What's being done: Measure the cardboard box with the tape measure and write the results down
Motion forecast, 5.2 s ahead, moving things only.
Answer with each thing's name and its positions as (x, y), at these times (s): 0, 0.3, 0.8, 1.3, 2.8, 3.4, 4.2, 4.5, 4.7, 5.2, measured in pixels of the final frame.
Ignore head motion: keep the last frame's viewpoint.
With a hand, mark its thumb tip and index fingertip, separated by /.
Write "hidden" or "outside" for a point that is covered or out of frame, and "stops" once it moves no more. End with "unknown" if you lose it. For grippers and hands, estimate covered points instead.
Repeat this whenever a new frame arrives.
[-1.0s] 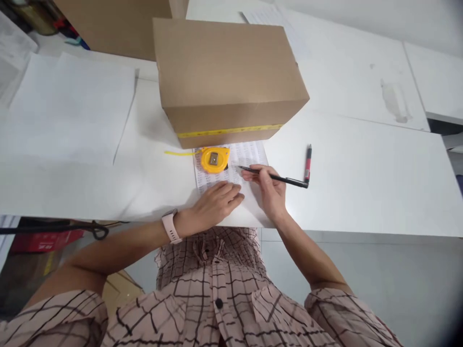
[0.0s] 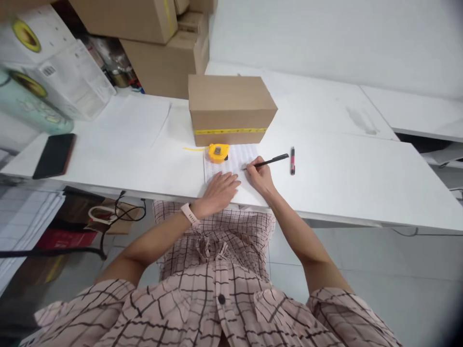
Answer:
black pen: (267, 162) (265, 168) (267, 171) (267, 173) (268, 171) (268, 171) (268, 170) (268, 170) (268, 170) (260, 176)
left hand: (234, 189)/(239, 183) (245, 206)/(242, 181) (245, 204)/(242, 181) (246, 203)/(243, 181) (246, 202)/(243, 181) (246, 203)/(242, 181) (246, 203)/(242, 182) (245, 203)/(242, 181) (245, 203)/(242, 181) (241, 204)/(241, 183)
right hand: (246, 164)/(251, 167) (244, 163)/(248, 168) (244, 165)/(250, 170) (242, 166)/(249, 170) (245, 166)/(251, 170) (245, 167)/(251, 170) (247, 167)/(252, 170) (247, 166)/(252, 170) (247, 167)/(252, 170) (256, 161)/(252, 159)

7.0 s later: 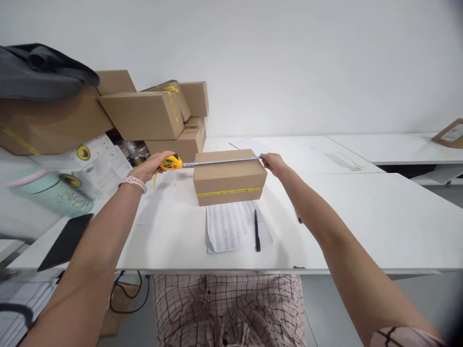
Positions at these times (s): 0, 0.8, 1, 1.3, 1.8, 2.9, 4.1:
cardboard box with yellow tape stripe: (229, 177) (229, 177) (229, 177) (229, 177) (229, 177) (229, 177) (226, 163)
yellow tape measure: (171, 163) (178, 165) (179, 165) (178, 165) hidden (245, 218) (190, 174)
right hand: (259, 156)/(264, 157) (248, 158)/(252, 162) (249, 158)/(253, 161) (249, 158)/(252, 162) (249, 152)/(257, 154) (224, 149)/(228, 152) (238, 140)/(244, 149)

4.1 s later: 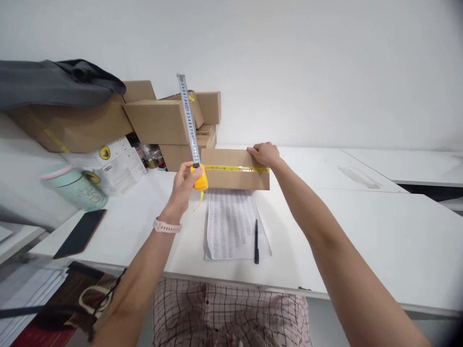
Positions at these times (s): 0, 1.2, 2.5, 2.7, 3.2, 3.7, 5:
cardboard box with yellow tape stripe: (234, 170) (233, 166) (233, 173) (234, 182) stops
yellow tape measure: (199, 177) (239, 236) (222, 254) (222, 254) (229, 260) (223, 224) (219, 221)
left hand: (203, 168)/(198, 167) (244, 232)/(238, 222) (224, 252)/(223, 236) (223, 255)/(223, 238) (233, 268)/(232, 244) (228, 237)/(220, 201) (248, 279)/(248, 257)
right hand: (248, 148)/(254, 157) (239, 142)/(248, 152) (244, 149)/(247, 157) (246, 175)/(249, 177) (258, 144)/(248, 151) (240, 207)/(245, 219) (257, 229)/(253, 229)

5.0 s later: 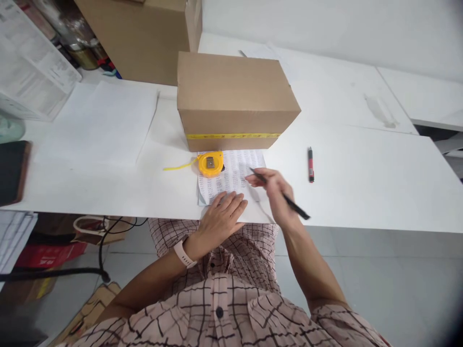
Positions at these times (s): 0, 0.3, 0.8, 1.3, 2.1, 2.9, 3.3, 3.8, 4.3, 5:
black pen: (281, 195) (270, 193) (274, 188) (273, 188) (274, 187) (276, 187) (276, 186) (276, 186) (277, 185) (262, 183)
right hand: (269, 178)/(259, 176) (244, 181)/(248, 186) (248, 184)/(254, 191) (246, 185)/(253, 191) (248, 184)/(254, 190) (250, 183)/(255, 189) (249, 184)/(255, 190) (250, 184)/(256, 189) (251, 183)/(258, 189) (267, 174)/(258, 169)

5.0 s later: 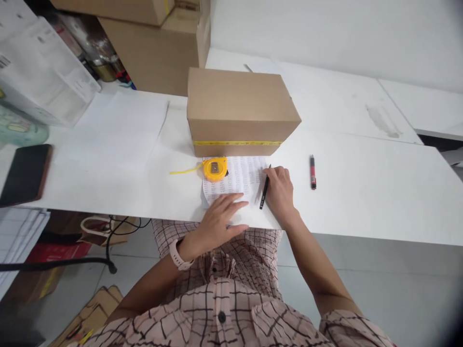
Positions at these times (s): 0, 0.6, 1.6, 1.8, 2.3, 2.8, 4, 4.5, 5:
cardboard box with yellow tape stripe: (240, 112) (240, 112) (240, 112) (240, 112) (240, 112) (240, 112) (240, 112) (243, 114) (246, 90)
yellow tape measure: (215, 169) (229, 175) (166, 101) (150, 82) (157, 85) (184, 127) (255, 187) (179, 145) (196, 121)
black pen: (265, 188) (250, 184) stops
left hand: (246, 220)/(246, 203) (235, 185)/(234, 162) unknown
right hand: (270, 180)/(261, 175) (264, 169)/(254, 164) (286, 92)/(292, 94) (280, 93)/(284, 98) (276, 94)/(276, 102) (293, 54)/(288, 73) unknown

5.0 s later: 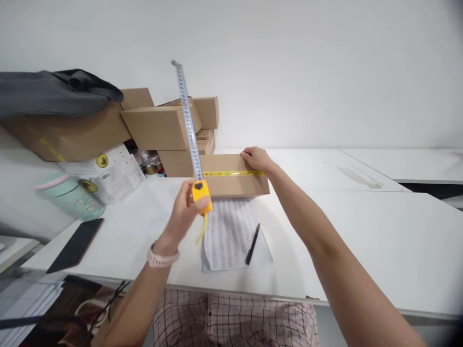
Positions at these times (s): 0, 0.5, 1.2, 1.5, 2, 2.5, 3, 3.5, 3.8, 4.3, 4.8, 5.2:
cardboard box with yellow tape stripe: (233, 175) (230, 175) (229, 174) (229, 174) (228, 193) stops
yellow tape measure: (202, 197) (239, 261) (242, 257) (239, 261) (219, 271) (220, 272) (238, 322) (221, 255) (217, 242) stops
black pen: (252, 245) (252, 245) (252, 245) (252, 245) (252, 245) (252, 245) (252, 245) (252, 245) (258, 246) (285, 263) (272, 258) (276, 255)
left hand: (209, 197)/(203, 187) (247, 263)/(243, 246) (250, 267)/(242, 243) (244, 270)/(238, 244) (226, 288)/(219, 254) (227, 292)/(222, 255) outside/(241, 284) (227, 273)/(219, 240) (220, 252)/(216, 229) (220, 252)/(217, 229) (253, 299)/(251, 269) (250, 292)/(252, 270)
right hand: (243, 153)/(244, 161) (241, 143)/(242, 161) (235, 149)/(243, 160) (236, 146)/(242, 159) (239, 175)/(245, 176) (251, 191)/(250, 188) (322, 210)/(302, 241) (251, 237)/(255, 249) (253, 239)/(256, 234) (272, 255)/(268, 249) (243, 244)/(245, 251) (246, 246)/(252, 253)

